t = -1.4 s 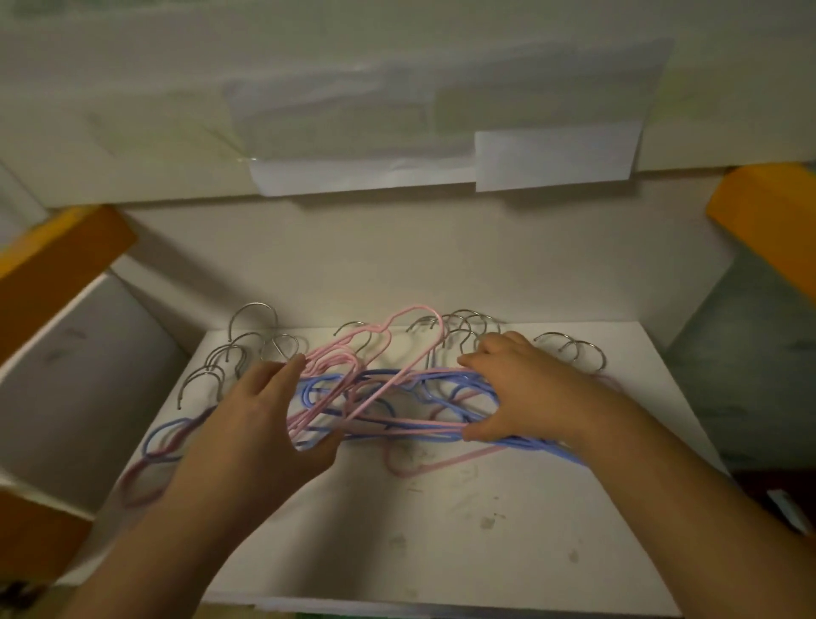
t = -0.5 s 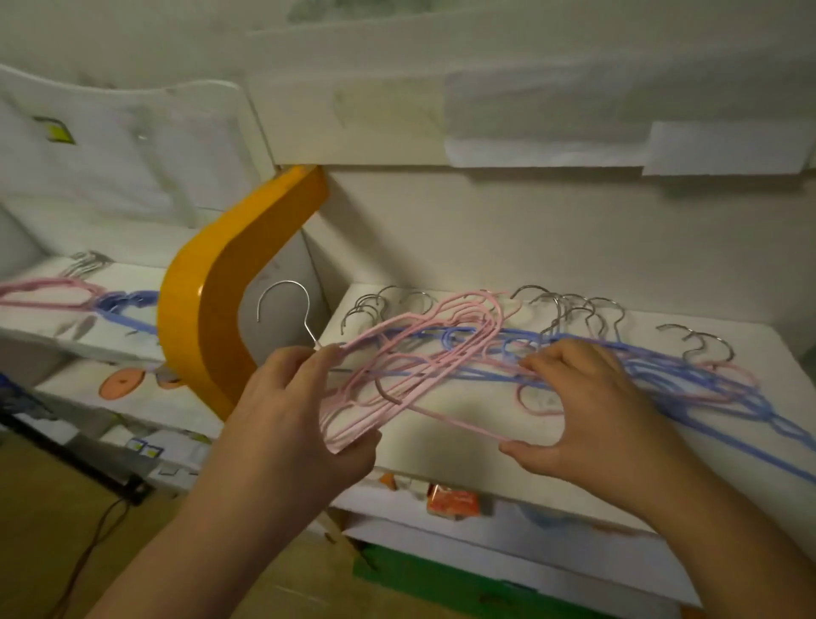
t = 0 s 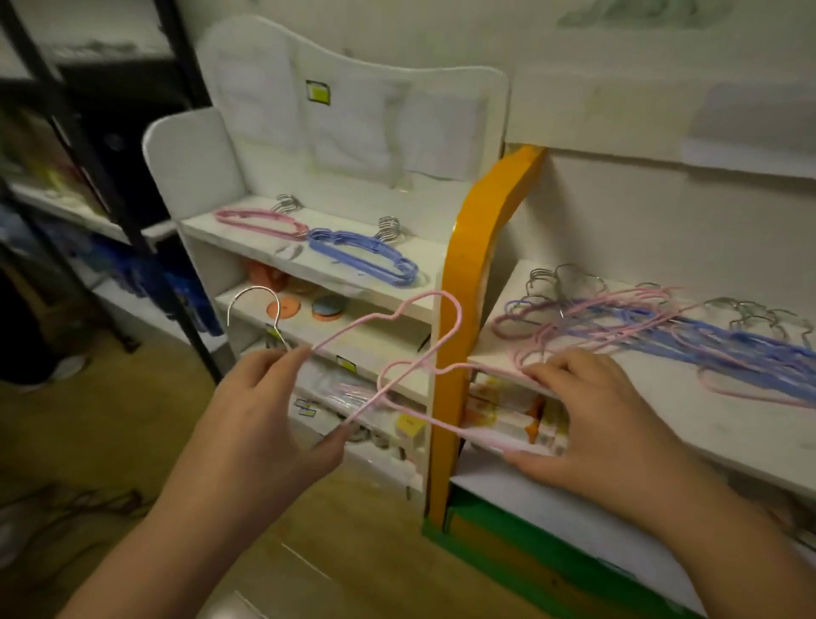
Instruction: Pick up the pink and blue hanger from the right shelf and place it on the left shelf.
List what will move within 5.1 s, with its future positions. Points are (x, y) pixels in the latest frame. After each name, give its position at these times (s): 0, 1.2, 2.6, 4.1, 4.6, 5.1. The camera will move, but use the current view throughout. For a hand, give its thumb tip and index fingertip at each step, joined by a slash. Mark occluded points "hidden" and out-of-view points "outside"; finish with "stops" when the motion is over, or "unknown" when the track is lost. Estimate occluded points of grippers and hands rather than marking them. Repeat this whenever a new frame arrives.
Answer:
pink hanger: (321, 398) (209, 220) (256, 215) hidden hidden hidden
pink hanger: (546, 419) (313, 237) (273, 202) hidden hidden hidden
left hand: (356, 438)/(318, 337) (223, 237)/(214, 196) (226, 214)/(239, 197) (227, 222)/(240, 210) stops
right hand: (502, 461)/(508, 368) (283, 244)/(313, 221) (251, 211)/(282, 191) (276, 235)/(297, 223) (279, 236)/(297, 229) (270, 234)/(288, 228)

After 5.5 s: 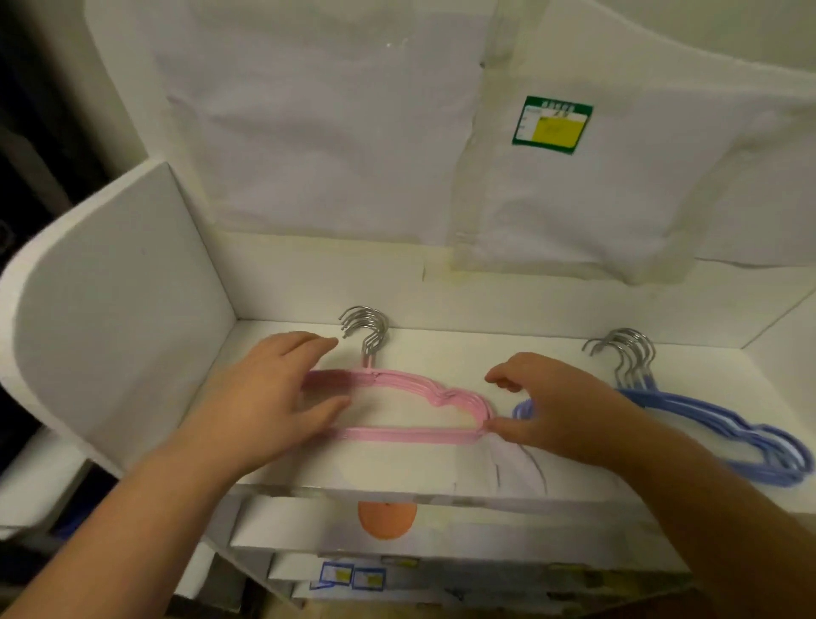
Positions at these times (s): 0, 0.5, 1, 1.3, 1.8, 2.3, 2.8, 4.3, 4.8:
left hand: (348, 400)/(336, 342) (594, 449)/(579, 393) (574, 446)/(559, 382) (580, 450)/(563, 409) (581, 449)/(566, 414) (581, 448)/(568, 417) (593, 455)/(574, 419) outside outside
right hand: (482, 423)/(479, 375) (756, 451)/(751, 431) (760, 476)/(755, 412) (757, 466)/(741, 412) (753, 470)/(732, 422) (757, 465)/(756, 431) (760, 465)/(757, 430) outside outside

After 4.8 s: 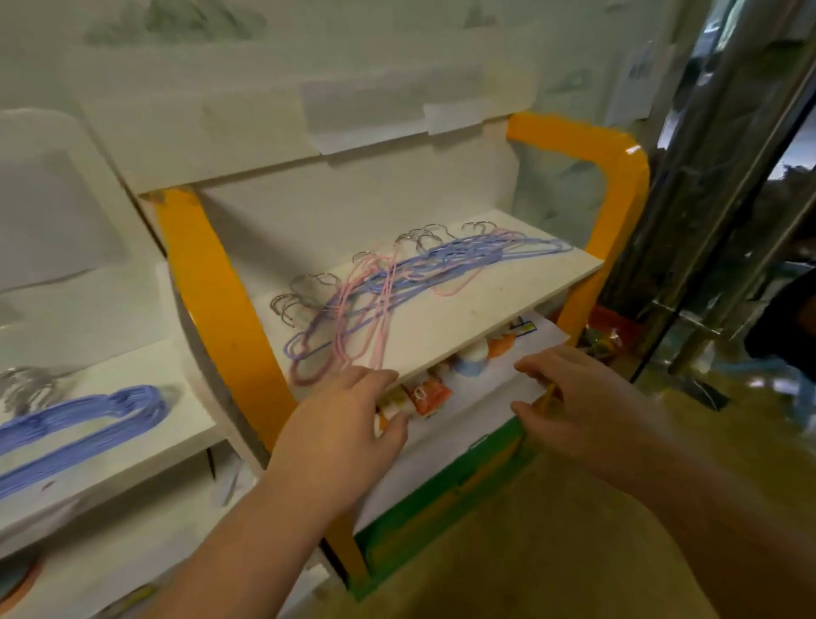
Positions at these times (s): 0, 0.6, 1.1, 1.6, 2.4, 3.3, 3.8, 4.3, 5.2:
pink hanger: hidden hidden hidden (371, 301) (396, 278) (437, 357) outside outside outside
blue hanger: hidden hidden hidden (462, 242) (476, 240) (495, 278) (420, 462) (92, 565) outside
left hand: (409, 410)/(403, 368) (396, 309)/(367, 289) (389, 307)/(356, 284) (396, 292)/(359, 282) (425, 283)/(391, 260) (481, 357)/(420, 314) outside outside outside
right hand: (511, 407)/(507, 361) (484, 293)/(478, 270) (455, 265)/(442, 248) (477, 249)/(465, 234) (482, 255)/(458, 236) (500, 312)/(459, 269) (447, 528)/(373, 455) outside/(24, 563) outside

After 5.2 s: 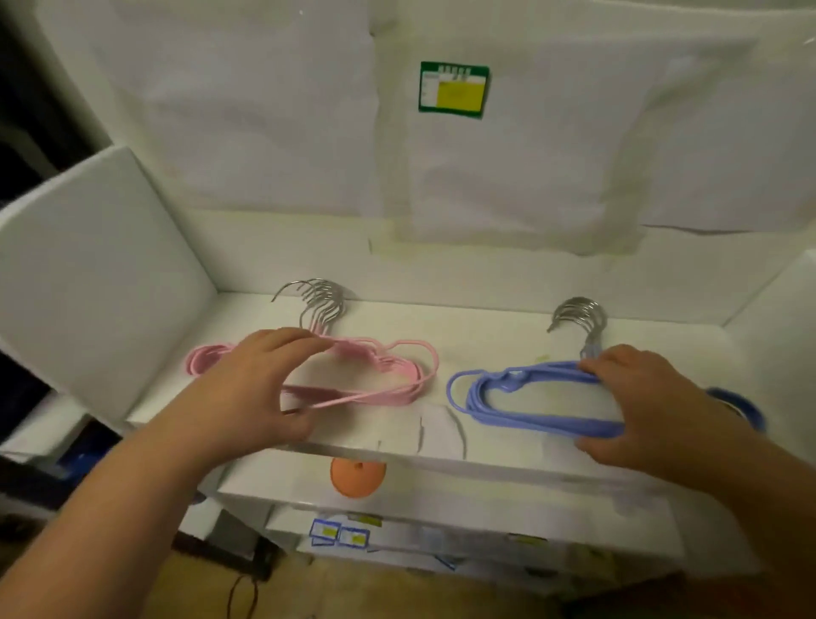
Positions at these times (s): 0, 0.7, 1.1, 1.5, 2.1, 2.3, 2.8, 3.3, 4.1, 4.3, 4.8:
pink hanger: (300, 374) (305, 357) hidden hidden hidden hidden hidden hidden hidden hidden hidden
blue hanger: (593, 398) (591, 389) (608, 394) (618, 394) hidden hidden hidden hidden hidden hidden hidden
left hand: (310, 422)/(335, 345) (327, 394)/(344, 339) (415, 405)/(423, 352) (491, 435)/(492, 368) (601, 487)/(591, 410) (735, 589)/(728, 490) outside outside outside outside outside
right hand: (570, 442)/(570, 368) (582, 422)/(574, 345) (610, 433)/(599, 356) (619, 433)/(607, 367) outside outside unknown

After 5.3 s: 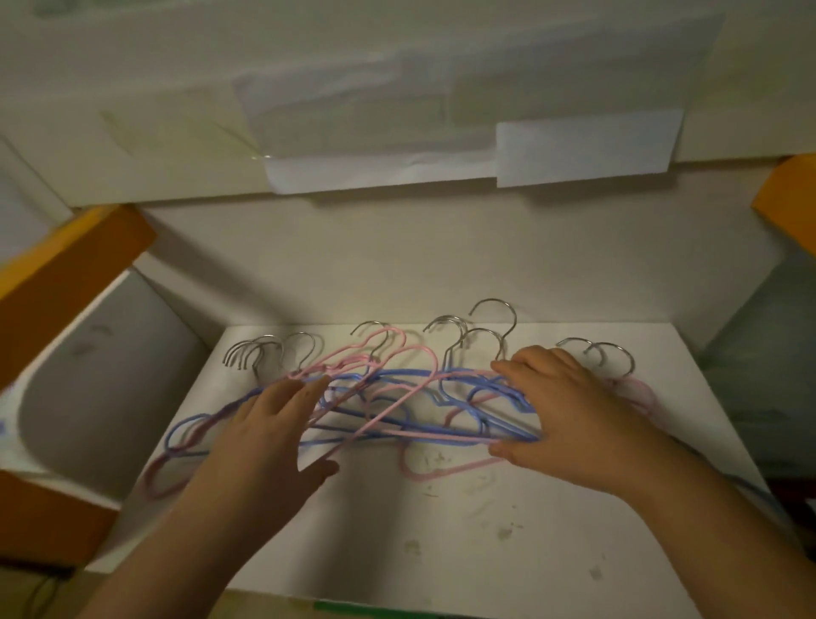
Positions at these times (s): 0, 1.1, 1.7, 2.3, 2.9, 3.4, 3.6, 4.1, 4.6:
pink hanger: (300, 428) outside outside outside outside hidden hidden hidden hidden
pink hanger: (510, 406) outside outside outside outside outside outside hidden hidden
left hand: (337, 478)/(327, 380) outside outside outside outside outside outside outside outside
right hand: (488, 446)/(484, 365) outside outside outside outside outside outside outside outside

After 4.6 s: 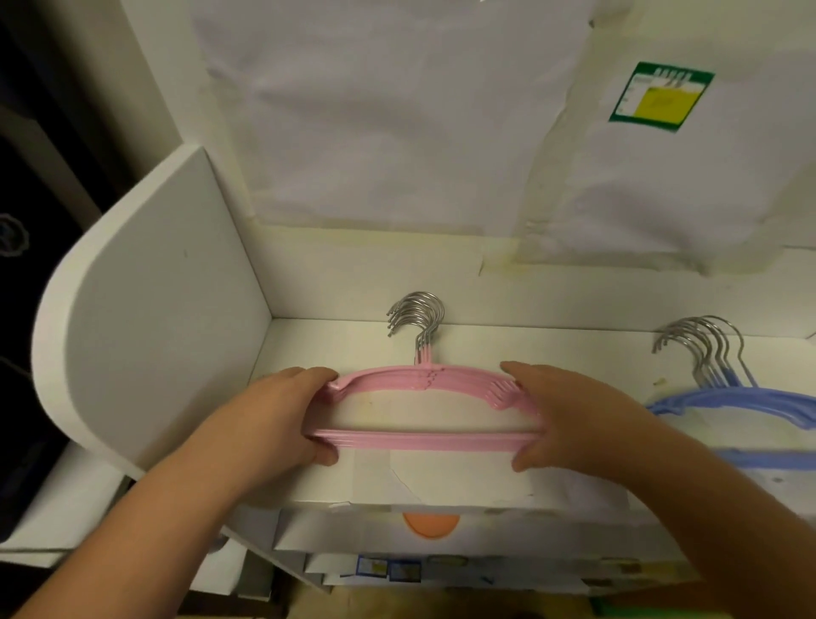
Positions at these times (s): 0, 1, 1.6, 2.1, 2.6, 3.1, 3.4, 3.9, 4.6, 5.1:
left hand: (334, 454)/(338, 382) (325, 449)/(320, 393) (365, 436)/(315, 365) (281, 398)/(279, 403) (282, 390)/(287, 398) (305, 397)/(314, 385) (374, 484)/(374, 363) (370, 447)/(355, 380) (367, 455)/(354, 381) (366, 452)/(352, 381)
right hand: (504, 459)/(497, 365) (522, 448)/(534, 423) (521, 410)/(541, 386) (557, 417)/(561, 418) (552, 406)/(560, 415) (532, 408)/(555, 407) (419, 343)/(459, 367) (416, 348)/(419, 352) (424, 373)/(428, 370) (421, 360)/(426, 358)

